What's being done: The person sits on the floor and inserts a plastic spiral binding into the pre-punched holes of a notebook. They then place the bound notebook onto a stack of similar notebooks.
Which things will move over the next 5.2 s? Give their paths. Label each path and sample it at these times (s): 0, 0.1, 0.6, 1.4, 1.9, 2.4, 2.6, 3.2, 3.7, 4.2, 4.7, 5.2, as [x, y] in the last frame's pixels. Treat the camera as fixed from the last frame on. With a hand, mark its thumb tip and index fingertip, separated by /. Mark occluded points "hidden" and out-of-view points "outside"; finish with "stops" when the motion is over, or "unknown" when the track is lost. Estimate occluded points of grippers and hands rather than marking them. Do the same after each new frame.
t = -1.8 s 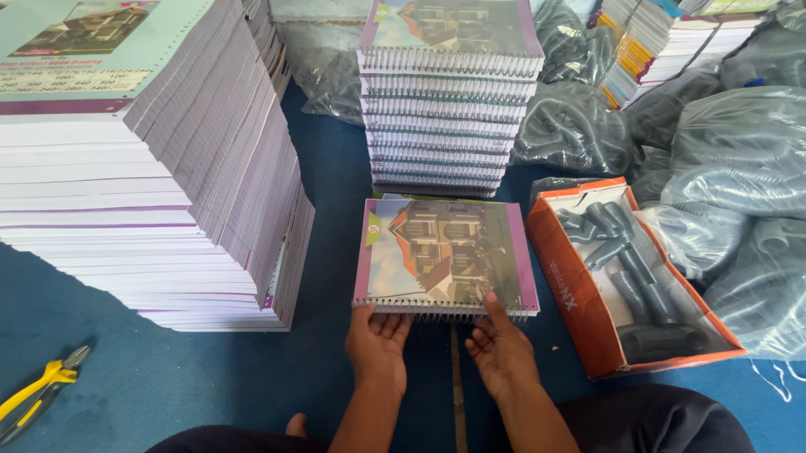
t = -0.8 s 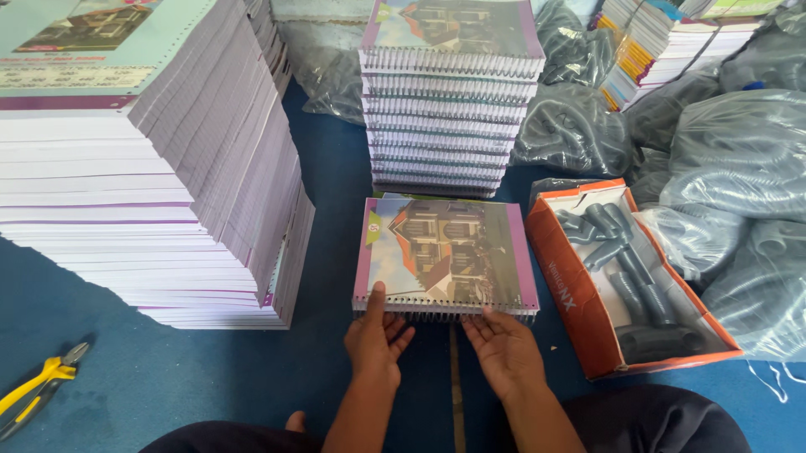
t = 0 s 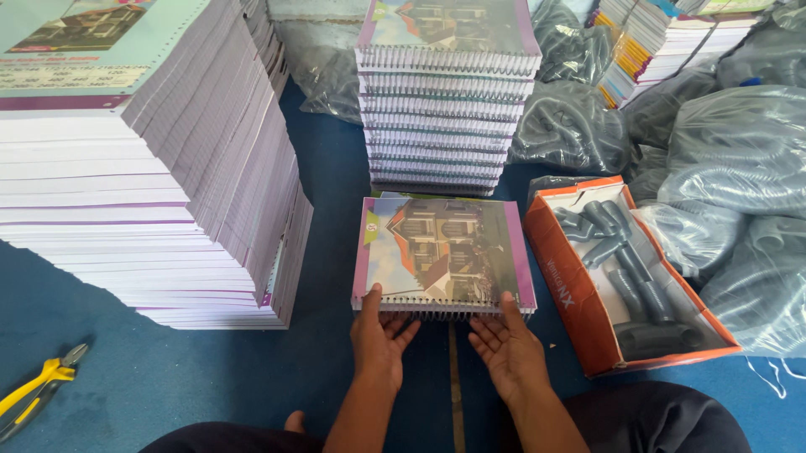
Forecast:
spiral-bound notebook with purple-edged house cover: [443, 253] [443, 254] [442, 253] [441, 255] [443, 255] [444, 254] [443, 255] [445, 257] [444, 255] [443, 256] [445, 239] [442, 300]
left hand: [376, 287]/[388, 292] [380, 291]/[388, 293] [387, 297]/[392, 300] [362, 304]/[367, 296] [360, 299]/[374, 296] [370, 293]/[388, 302] [384, 304]/[395, 298] [381, 299]/[395, 298] [402, 302]/[417, 304] [449, 331]/[455, 299] [453, 266]/[458, 256] [465, 291]/[475, 268]
right hand: [507, 297]/[494, 312] [527, 298]/[500, 303] [538, 303]/[514, 302] [535, 287]/[504, 307] [516, 298]/[502, 310] [522, 300]/[503, 304] [527, 295]/[504, 319] [516, 299]/[497, 318] [514, 303]/[496, 323] [540, 303]/[505, 313] [521, 305]/[531, 293] [510, 314]/[520, 289]

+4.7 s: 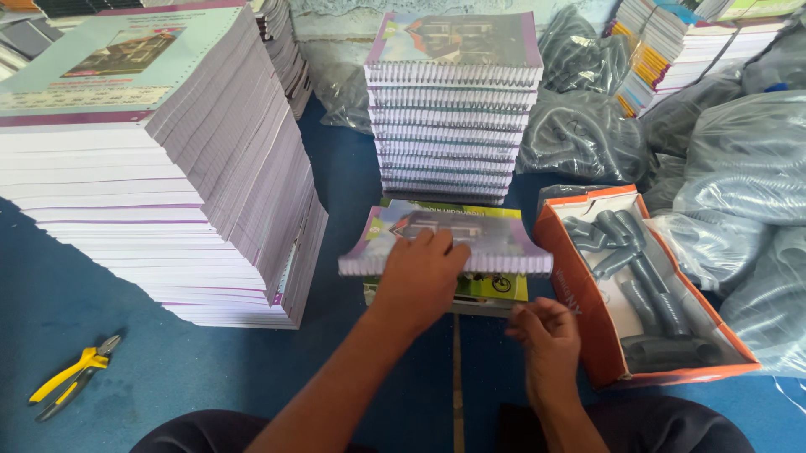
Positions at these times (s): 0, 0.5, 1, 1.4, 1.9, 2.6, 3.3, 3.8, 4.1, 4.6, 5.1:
spiral-bound notebook with purple-edged house cover: [446, 240] [440, 297] [433, 320] stops
left hand: [453, 266]/[457, 257] [456, 286]/[466, 265] [452, 313]/[441, 293] [536, 310]/[534, 286] [537, 304]/[533, 283] [528, 301]/[525, 288] [532, 301]/[542, 286] [528, 297]/[533, 288] [531, 304]/[541, 281] [529, 304]/[539, 286] [531, 309]/[541, 280]
right hand: [522, 306]/[535, 296] [507, 312]/[519, 289] [512, 323]/[529, 284] [541, 306]/[533, 293] [542, 298]/[530, 292] [533, 299]/[527, 308] [548, 295]/[544, 297] [550, 291]/[546, 294] [548, 287]/[541, 297] [551, 287]/[536, 292] [554, 290]/[542, 293]

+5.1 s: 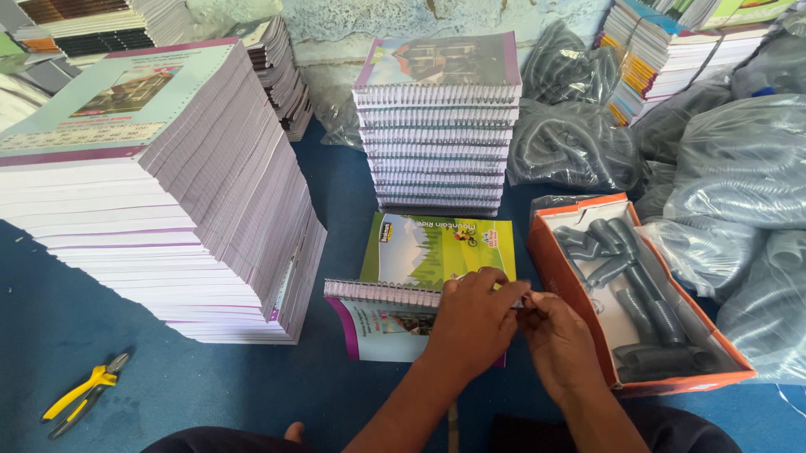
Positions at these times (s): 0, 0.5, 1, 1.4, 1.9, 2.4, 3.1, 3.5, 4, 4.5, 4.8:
spiral-bound notebook with purple-edged house cover: [423, 322] [424, 324] [430, 324] [424, 320] [421, 325] [405, 328] [346, 313] [398, 297] [395, 314] [404, 318] [405, 322]
left hand: [515, 314]/[524, 285] [513, 316]/[518, 293] [496, 320]/[506, 278] [421, 305]/[431, 287] [423, 325]/[422, 282] [425, 287]/[351, 289] [371, 281]/[329, 205] [379, 291]/[393, 242] [401, 310]/[402, 280] [437, 318]/[428, 290] [467, 303]/[475, 283]
right hand: [542, 296]/[530, 299] [535, 297]/[525, 299] [503, 326]/[506, 290] [487, 323]/[494, 300] [474, 342]/[474, 331] [453, 357]/[453, 336] [449, 363]/[444, 336] [484, 329]/[503, 296] [490, 321]/[487, 307] [504, 306]/[504, 288] [507, 302]/[501, 294]

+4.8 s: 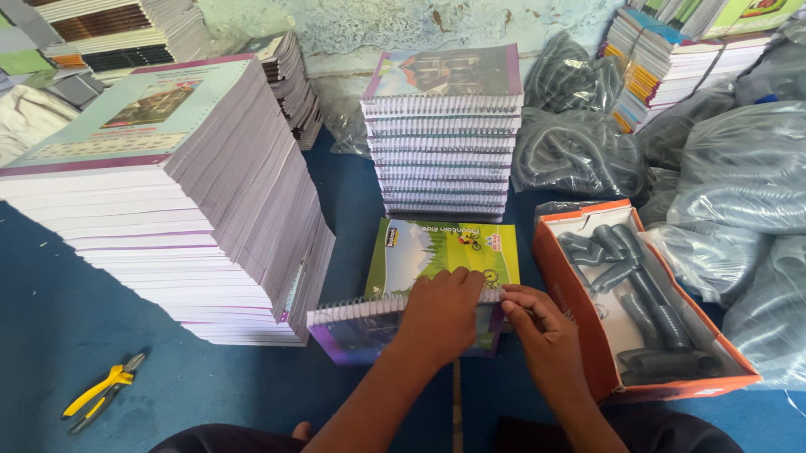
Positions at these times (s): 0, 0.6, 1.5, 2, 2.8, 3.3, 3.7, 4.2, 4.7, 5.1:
left hand: [471, 307]/[478, 287] [476, 313]/[499, 278] [488, 304]/[502, 282] [495, 300]/[502, 285] [497, 295]/[495, 286] [497, 296]/[494, 288] [505, 282]/[505, 278] [504, 294]/[506, 285] [506, 299]/[507, 282] [501, 303]/[505, 279]
right hand: [510, 307]/[504, 299] [511, 297]/[501, 294] [509, 300]/[503, 298] [510, 301]/[502, 297] [504, 303]/[495, 300] [509, 297]/[500, 293] [512, 296]/[496, 292] [520, 292]/[505, 293] [526, 288]/[510, 285] [526, 284]/[511, 287]

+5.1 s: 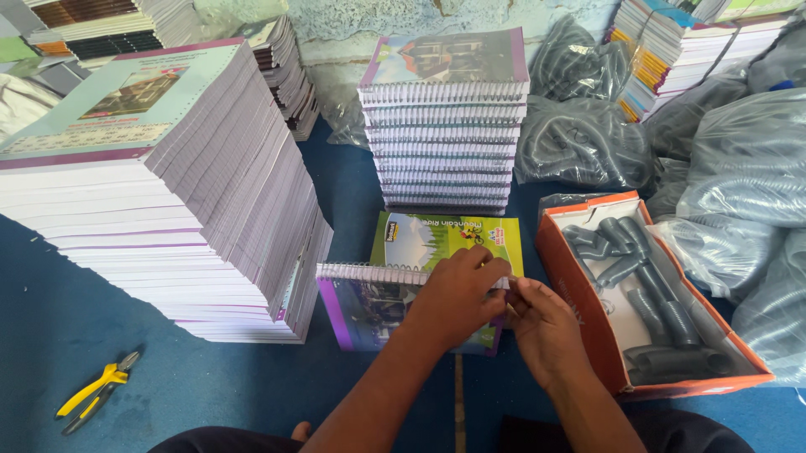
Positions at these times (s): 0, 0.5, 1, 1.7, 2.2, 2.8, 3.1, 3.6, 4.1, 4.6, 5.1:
spiral-bound notebook with purple-edged house cover: [412, 310] [411, 310] [414, 309] [411, 313] [428, 221] [444, 227] [449, 229] [449, 215] [440, 25] [438, 16] [434, 28]
left hand: [503, 300]/[507, 275] [504, 308]/[502, 264] [359, 275]/[349, 224] [355, 298]/[346, 281] [369, 207]/[359, 191] [385, 249]/[376, 234] [388, 256]/[382, 250] [384, 253]/[380, 238] [368, 72]/[367, 67] [384, 49]/[384, 55] [381, 60]/[379, 66]
right hand: [528, 280]/[513, 282] [518, 296]/[508, 270] [491, 307]/[489, 289] [492, 313]/[494, 298] [521, 220]/[520, 206] [511, 256]/[527, 223] [517, 264]/[521, 248] [521, 258]/[525, 231] [536, 83]/[533, 91] [513, 36]/[510, 49] [505, 48]/[518, 60]

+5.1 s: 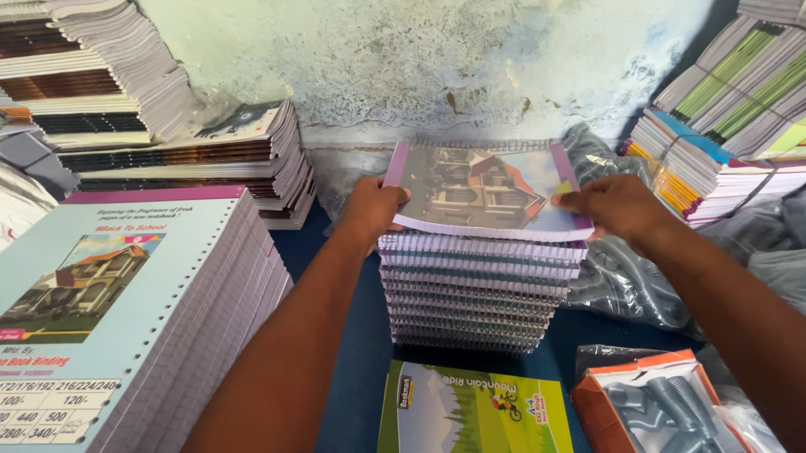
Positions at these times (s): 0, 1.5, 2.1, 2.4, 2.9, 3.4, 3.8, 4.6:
left hand: [407, 194]/[402, 194] [435, 419]/[428, 400] outside/[445, 448] outside/[441, 446] [328, 419]/[318, 388] [176, 355]/[122, 302] [169, 357]/[132, 295] [167, 345]/[138, 286]
right hand: [559, 201]/[569, 209] [536, 385]/[518, 395] [513, 432]/[506, 439] [510, 429]/[503, 441] [505, 429]/[503, 438] [500, 430]/[502, 438] [499, 431]/[502, 441] [497, 436]/[498, 437]

